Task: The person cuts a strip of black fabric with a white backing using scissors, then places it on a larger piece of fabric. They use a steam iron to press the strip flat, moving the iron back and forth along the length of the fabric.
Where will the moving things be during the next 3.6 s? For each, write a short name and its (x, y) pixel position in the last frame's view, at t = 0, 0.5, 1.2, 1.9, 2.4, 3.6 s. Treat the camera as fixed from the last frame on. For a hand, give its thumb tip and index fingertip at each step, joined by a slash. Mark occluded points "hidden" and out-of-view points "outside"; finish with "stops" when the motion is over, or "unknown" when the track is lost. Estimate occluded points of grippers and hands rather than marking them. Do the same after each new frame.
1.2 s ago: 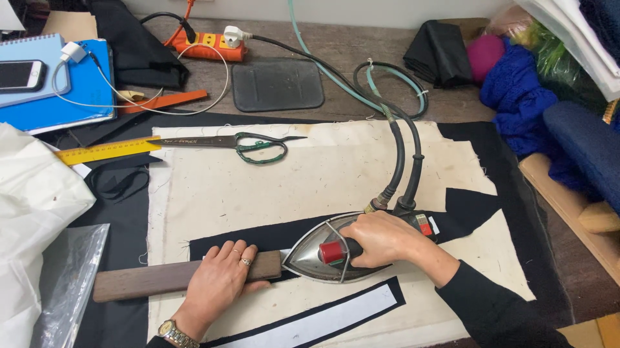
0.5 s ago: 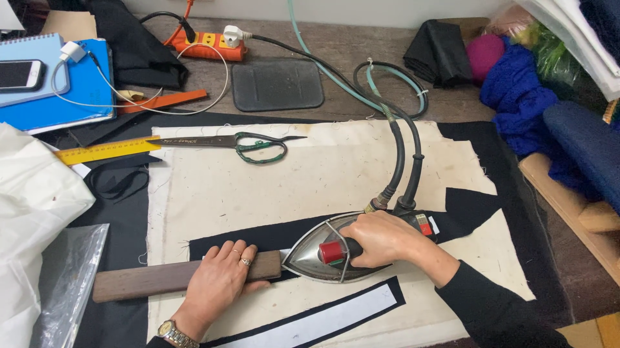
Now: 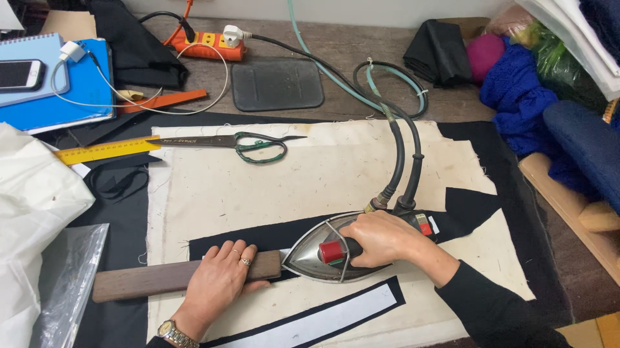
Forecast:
long brown wooden block: (187, 276) (186, 276) (186, 276) (186, 276) (185, 276) (165, 272)
left hand: (270, 283)/(251, 249) (270, 283)/(251, 249) (269, 282)/(251, 249) (270, 282)/(251, 248) (259, 286)/(242, 252) (189, 284)/(186, 238)

